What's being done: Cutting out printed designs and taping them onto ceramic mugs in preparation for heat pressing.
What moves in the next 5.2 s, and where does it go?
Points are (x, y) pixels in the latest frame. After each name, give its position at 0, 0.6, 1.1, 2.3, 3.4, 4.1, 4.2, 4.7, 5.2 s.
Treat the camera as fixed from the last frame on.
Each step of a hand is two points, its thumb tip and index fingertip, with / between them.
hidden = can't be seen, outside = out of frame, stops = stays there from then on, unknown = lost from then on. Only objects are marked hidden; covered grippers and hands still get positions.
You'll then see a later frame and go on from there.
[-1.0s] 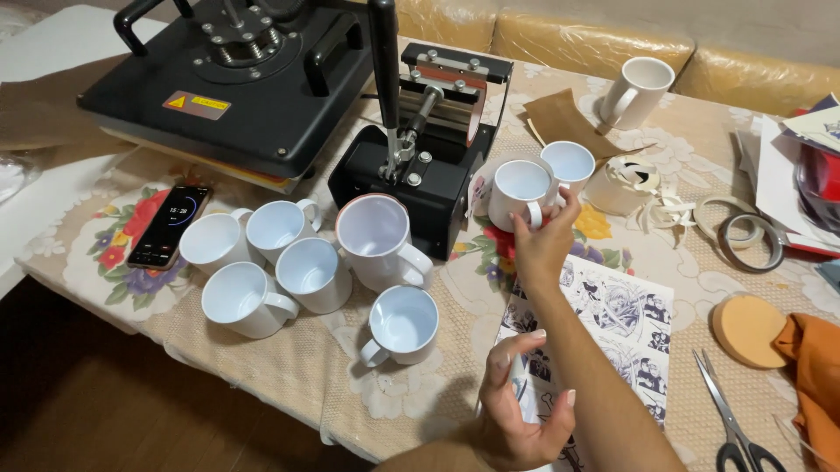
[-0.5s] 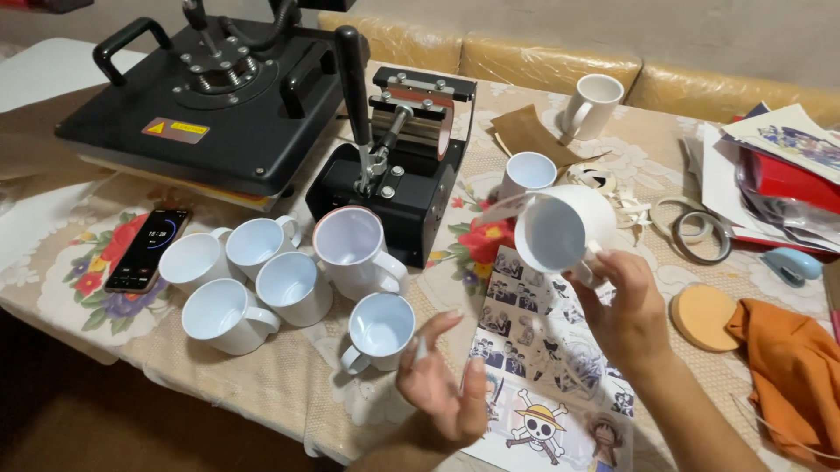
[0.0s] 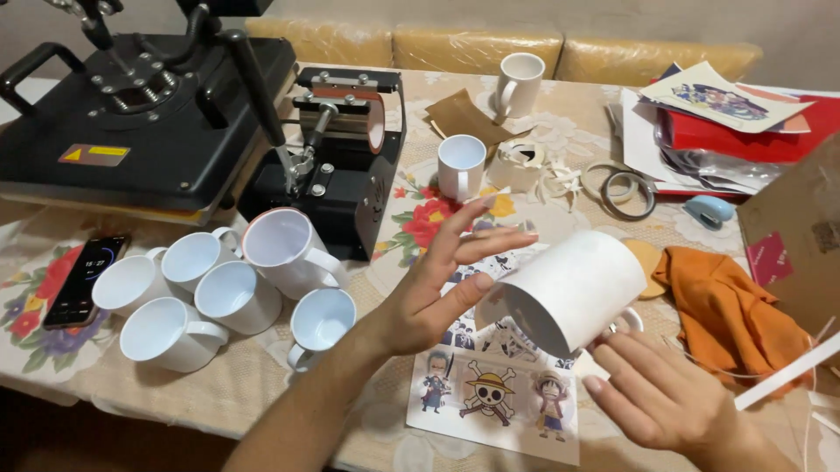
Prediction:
white ceramic mug: (567, 294) (587, 313) (545, 302) (493, 303) (489, 300) (496, 306) (498, 312) (518, 323) (514, 317)
printed transfer paper strip: (577, 286) (500, 337) (543, 325) (489, 318) (481, 308) (488, 316) (491, 321) (513, 337) (508, 333)
small piece of tape: hidden (695, 302) (616, 265) (594, 293) (655, 286) (671, 280) (646, 280) (587, 277) (582, 291)
left hand: (489, 277)/(490, 203) (503, 303)/(522, 223) (529, 326)/(493, 212) (495, 323)/(447, 256) (481, 303)/(463, 258) (492, 315)/(463, 260) (494, 318)/(463, 266) (514, 342)/(471, 266) (527, 342)/(460, 268)
right hand: (591, 373)/(595, 377) (626, 373)/(711, 306) (589, 331)/(623, 269) (537, 341)/(577, 336) (630, 316)/(661, 285) (606, 329)/(669, 287) (584, 354)/(648, 291) (555, 319)/(595, 286) (529, 337)/(589, 297)

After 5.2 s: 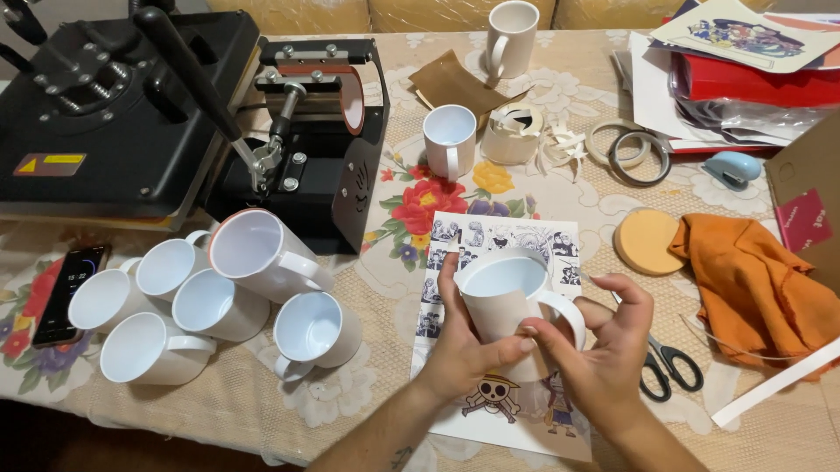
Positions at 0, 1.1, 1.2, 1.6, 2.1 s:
white ceramic mug: (511, 309) (482, 288) (482, 287) (475, 290) (477, 292)
printed transfer paper strip: (504, 328) (487, 314) (486, 313) (486, 317) (488, 322)
left hand: (524, 341)/(451, 257) (499, 328)/(418, 250) (499, 327)/(414, 249) (497, 328)/(408, 253) (494, 335)/(409, 254)
right hand: (528, 331)/(594, 283) (544, 332)/(538, 328) (545, 328)/(539, 324) (530, 315)/(531, 307) (528, 306)/(563, 277)

